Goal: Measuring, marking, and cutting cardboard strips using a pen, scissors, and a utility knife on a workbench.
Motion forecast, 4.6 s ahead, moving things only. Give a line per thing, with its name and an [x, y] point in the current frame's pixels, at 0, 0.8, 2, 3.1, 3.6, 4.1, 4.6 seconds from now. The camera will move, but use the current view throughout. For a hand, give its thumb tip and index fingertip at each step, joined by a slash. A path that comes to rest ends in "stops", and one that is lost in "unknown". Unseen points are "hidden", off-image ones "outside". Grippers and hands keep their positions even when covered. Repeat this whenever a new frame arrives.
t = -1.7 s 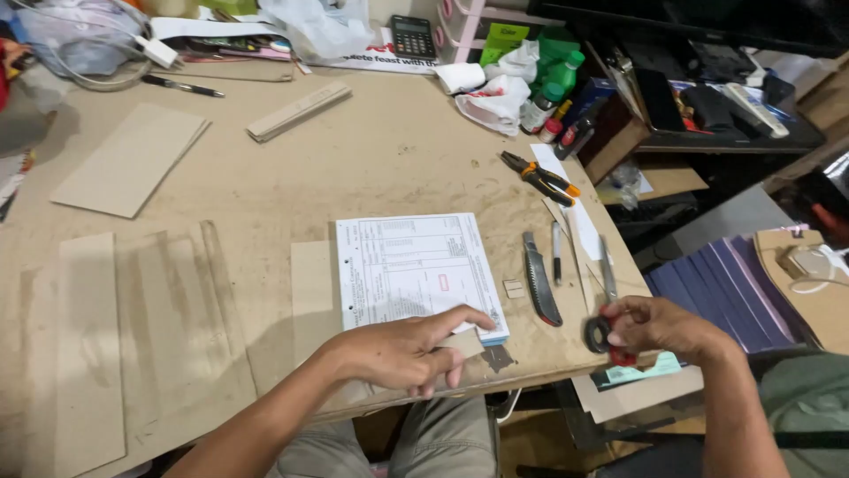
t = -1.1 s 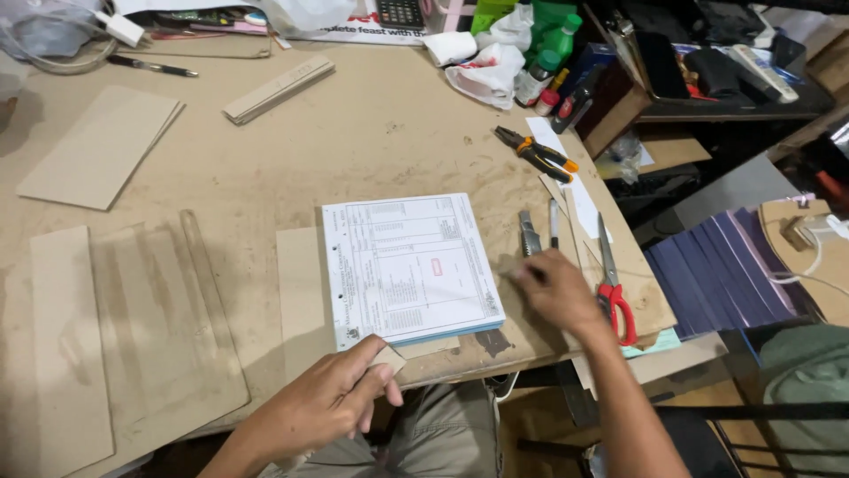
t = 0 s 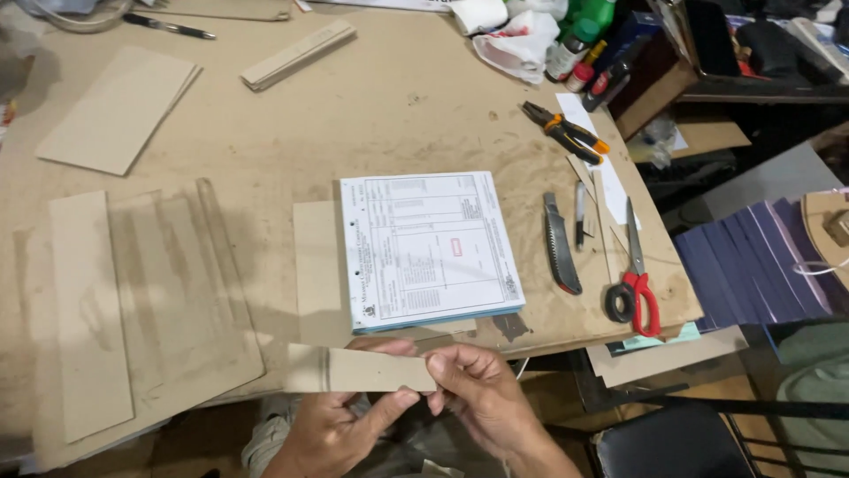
red and black scissors: [635, 275] [635, 275] [635, 275] [635, 275] [635, 275] [632, 276] [653, 314]
cardboard strip with black marks: [362, 370] [242, 291] [297, 235] [278, 318] [306, 327] [346, 309] [355, 324]
grey marker pen with black cap: [580, 215] [609, 192] [592, 244] [588, 247] stops
left hand: [408, 397]/[408, 352] [286, 311]/[289, 285] [322, 269]/[340, 256] [317, 317]/[330, 289] [349, 320]/[353, 303] [378, 309]/[382, 292] [402, 315]/[410, 305]
right hand: [432, 363]/[422, 372] [610, 176]/[613, 153] [593, 264]/[613, 236] [587, 261]/[592, 238] [644, 288]/[639, 274] [628, 301]/[653, 291] [624, 347]/[636, 343]

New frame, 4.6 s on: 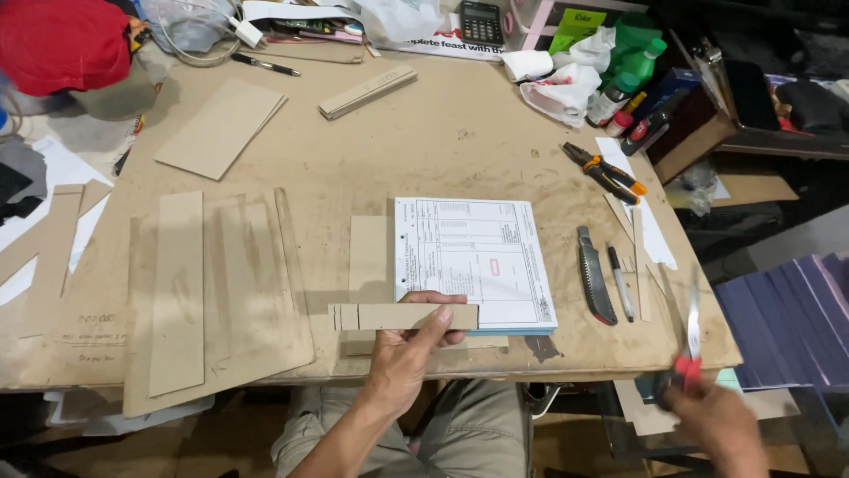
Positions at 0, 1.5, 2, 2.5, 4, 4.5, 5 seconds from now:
red and black scissors: [688, 356] [528, 392] [529, 404] [528, 419] [715, 361] [685, 303] [685, 306]
cardboard strip with black marks: [403, 317] [460, 339] [466, 342] [477, 349] [490, 340] [432, 245] [428, 237]
left hand: [446, 314]/[453, 308] [511, 339]/[513, 329] [517, 343]/[521, 332] [530, 353]/[534, 343] [541, 349]/[544, 339] [454, 281]/[446, 267] [444, 274]/[456, 249]
right hand: [657, 386]/[670, 384] [487, 445]/[510, 463] [486, 443]/[511, 466] [486, 453]/[510, 476] [672, 375]/[707, 392] [685, 327]/[692, 338] [671, 331]/[683, 329]

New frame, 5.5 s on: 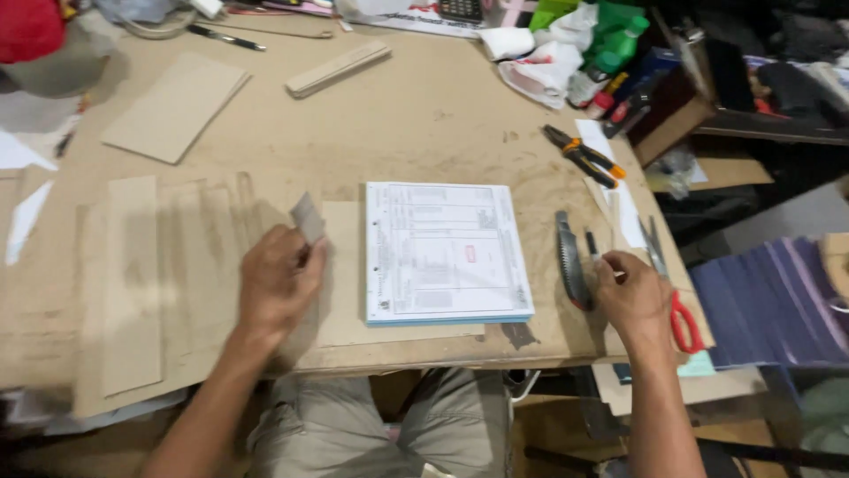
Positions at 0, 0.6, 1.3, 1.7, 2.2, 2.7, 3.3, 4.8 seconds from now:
cardboard strip with black marks: [308, 226] [357, 234] [368, 223] [366, 234] [360, 221] [367, 227] stops
grey marker pen with black cap: [594, 252] [518, 257] [513, 257] [518, 241] [505, 249] [502, 249] [423, 241] [419, 242]
left hand: [320, 243]/[312, 257] [367, 236]/[363, 212] [369, 260]/[368, 235] [370, 259]/[369, 235] [360, 246]/[363, 222] [367, 256]/[371, 231] stops
right hand: [598, 262]/[603, 254] [501, 256]/[522, 245] [498, 258]/[518, 244] [500, 243]/[524, 215] [474, 251]/[516, 231] [472, 253]/[514, 229] [406, 245]/[389, 242] [403, 249]/[384, 247]

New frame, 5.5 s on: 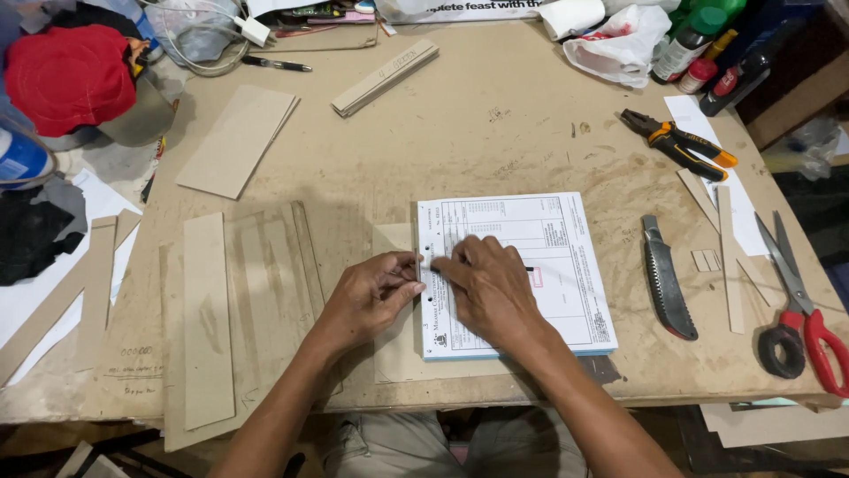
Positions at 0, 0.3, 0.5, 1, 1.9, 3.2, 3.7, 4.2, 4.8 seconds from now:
cardboard strip with black marks: [415, 252] [415, 256] [362, 260] [367, 302] [392, 334] [407, 349] [409, 260] [417, 252] [421, 248]
grey marker pen with black cap: [475, 266] [488, 281] [556, 275] [708, 263] [518, 377] [512, 386] [618, 296] [602, 284] [488, 286]
left hand: [420, 285]/[418, 259] [418, 289]/[419, 261] [398, 304]/[400, 323] [401, 362]/[429, 327] [423, 388]/[445, 362] [413, 397]/[430, 369] [411, 284]/[414, 262] [421, 287]/[426, 264] [425, 284]/[429, 254]
right hand: [458, 276]/[435, 273] [469, 290]/[443, 292] [611, 285]/[600, 256] [717, 275]/[720, 259] [492, 382]/[479, 360] [475, 394]/[465, 388] [589, 288]/[604, 270] [579, 279]/[602, 268] [492, 298]/[478, 271]

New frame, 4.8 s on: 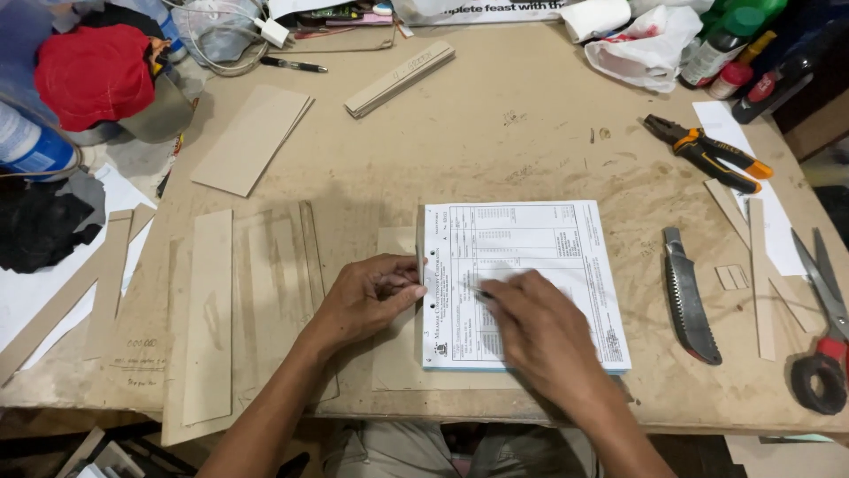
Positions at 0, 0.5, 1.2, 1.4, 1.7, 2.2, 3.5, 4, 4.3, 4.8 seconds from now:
cardboard strip with black marks: [421, 255] [418, 254] [419, 255] [419, 257] [373, 245] [413, 283] [416, 260] stops
grey marker pen with black cap: [488, 297] [486, 272] [483, 286] [484, 287] [523, 289] [525, 352] [615, 305] [469, 294] [476, 271] [477, 269]
left hand: [423, 292]/[430, 261] [425, 292]/[425, 262] [425, 292]/[427, 262] [425, 294]/[426, 264] [402, 295]/[416, 269] [417, 330]/[435, 319] [423, 296]/[428, 263] stops
right hand: [492, 309]/[478, 281] [463, 279]/[443, 272] [463, 302]/[437, 294] [464, 301]/[438, 294] [512, 299]/[509, 266] [471, 337]/[463, 361] [569, 305]/[613, 274] [473, 299]/[465, 292] [450, 274]/[442, 274] [450, 274]/[440, 273]

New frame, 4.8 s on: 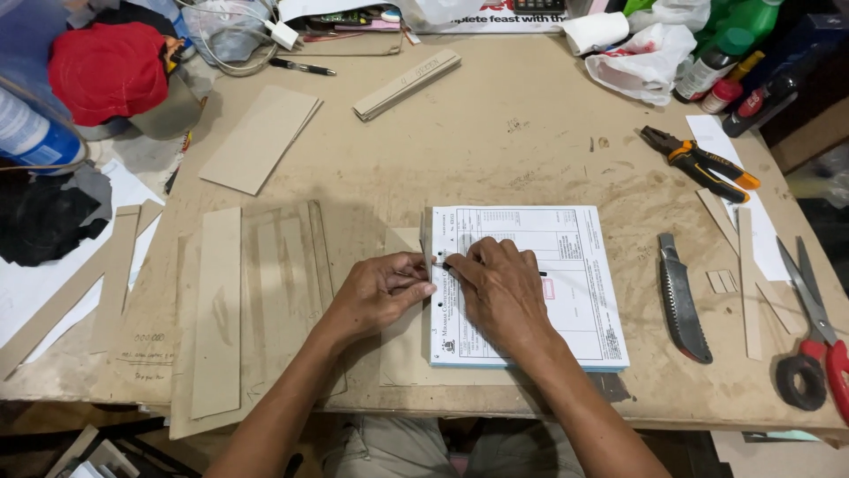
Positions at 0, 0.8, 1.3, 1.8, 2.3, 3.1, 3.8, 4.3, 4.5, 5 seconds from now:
cardboard strip with black marks: [427, 255] [426, 250] [426, 248] [426, 247] [427, 247] [418, 243] [372, 280] [495, 353] [487, 363] [506, 365]
grey marker pen with black cap: [487, 268] [492, 268] [490, 261] [492, 276] [492, 274] [501, 275] [716, 272] [727, 325] stops
left hand: [436, 287]/[434, 260] [435, 279]/[432, 250] [435, 282]/[433, 253] [434, 282]/[433, 255] [433, 282]/[433, 257] [432, 281]/[433, 256] [377, 358]/[419, 327] [444, 349]/[472, 331] [451, 358]/[480, 347] [448, 364]/[452, 368]
right hand: [461, 272]/[451, 272] [468, 270]/[458, 269] [465, 266]/[450, 262] [469, 282]/[451, 281] [470, 283]/[451, 283] [485, 277]/[462, 278] [724, 282]/[717, 271] [523, 371]/[519, 339] [554, 373]/[497, 338] [569, 310]/[576, 347]

